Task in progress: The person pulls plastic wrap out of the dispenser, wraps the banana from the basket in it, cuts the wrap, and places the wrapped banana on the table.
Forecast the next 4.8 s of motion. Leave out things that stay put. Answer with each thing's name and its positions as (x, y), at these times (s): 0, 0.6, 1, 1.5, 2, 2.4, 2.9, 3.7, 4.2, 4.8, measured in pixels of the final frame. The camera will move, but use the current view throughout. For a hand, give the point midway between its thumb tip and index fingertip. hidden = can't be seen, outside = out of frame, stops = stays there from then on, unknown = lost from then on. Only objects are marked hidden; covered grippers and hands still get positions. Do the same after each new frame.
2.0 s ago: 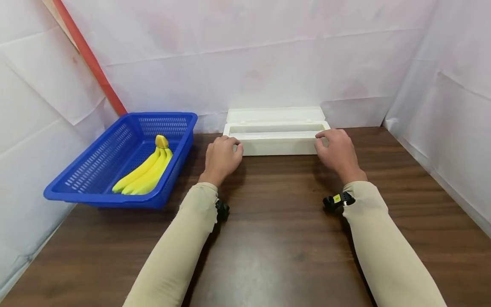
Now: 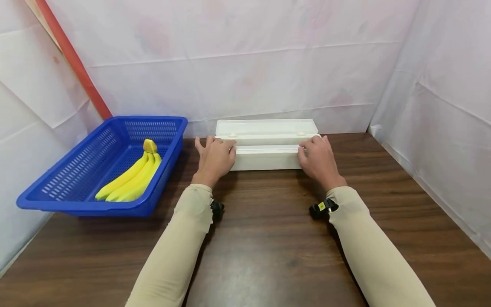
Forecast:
clear plastic wrap: hidden hidden hidden hidden (263, 146) (264, 146) (266, 145) (267, 141) (269, 139) (271, 137)
left hand: (228, 144) (229, 148) (228, 144) (226, 142) (222, 139) (222, 138) (223, 136) (225, 130) (224, 125) (226, 123)
right hand: (296, 147) (296, 147) (296, 146) (298, 143) (295, 143) (296, 143) (296, 141) (298, 134) (301, 130) (305, 127)

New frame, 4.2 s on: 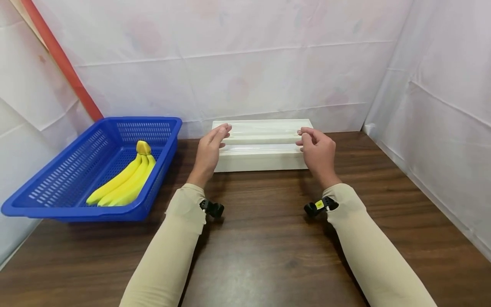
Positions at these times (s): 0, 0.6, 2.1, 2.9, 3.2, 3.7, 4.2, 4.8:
clear plastic wrap: (265, 139) (267, 137) (267, 133) (266, 130) (267, 128) (267, 126) (267, 123) (268, 120)
left hand: (219, 125) (222, 123) (219, 116) (217, 111) (218, 110) (217, 107) (215, 104) (217, 101)
right hand: (297, 130) (301, 127) (300, 119) (302, 116) (303, 114) (305, 113) (305, 111) (309, 108)

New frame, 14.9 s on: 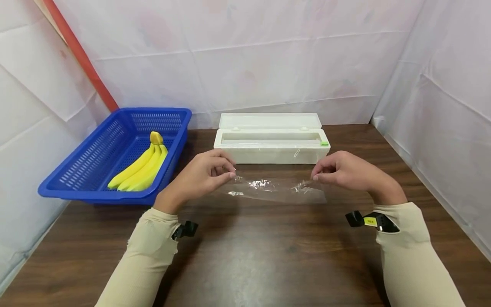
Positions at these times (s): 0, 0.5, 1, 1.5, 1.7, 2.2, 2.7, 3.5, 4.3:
clear plastic wrap: (274, 177) (272, 186) (273, 191) (272, 197) (271, 199) (274, 202) (275, 201) (274, 201) (273, 195)
left hand: (227, 177) (229, 198) (231, 210) (234, 218) (232, 222) (230, 234) (231, 198) (219, 153) (222, 147)
right hand: (308, 181) (301, 190) (305, 208) (297, 215) (296, 218) (299, 200) (312, 162) (309, 156) (309, 150)

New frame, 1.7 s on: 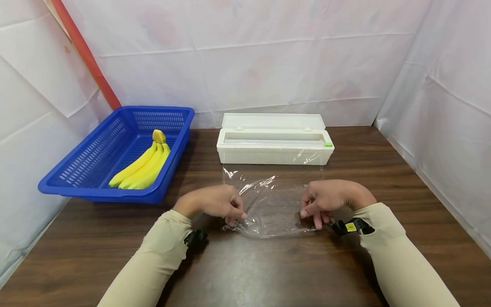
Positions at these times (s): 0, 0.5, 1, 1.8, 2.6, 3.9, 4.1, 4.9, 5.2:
clear plastic wrap: (275, 200) (277, 203) (278, 201) (277, 202) (276, 196) (277, 188) stops
left hand: (234, 223) (232, 235) (234, 198) (221, 152) (225, 146) (225, 139) stops
right hand: (299, 219) (303, 201) (316, 163) (312, 157) (312, 151) (319, 145) (319, 145) (323, 146) (324, 145)

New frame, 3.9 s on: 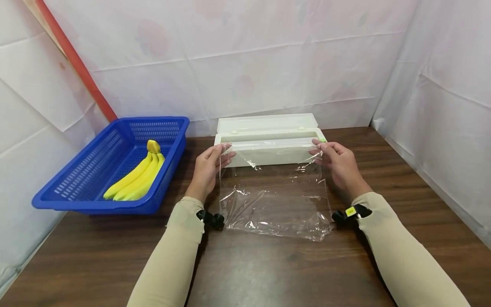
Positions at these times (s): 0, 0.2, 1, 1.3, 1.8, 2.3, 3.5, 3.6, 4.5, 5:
left hand: (219, 145) (219, 145) (219, 145) (220, 145) (220, 145) (218, 145) (219, 154) (220, 157) (210, 182) (230, 228)
right hand: (314, 147) (314, 147) (318, 147) (318, 146) (320, 144) (319, 144) (316, 157) (318, 159) (330, 168) (308, 212)

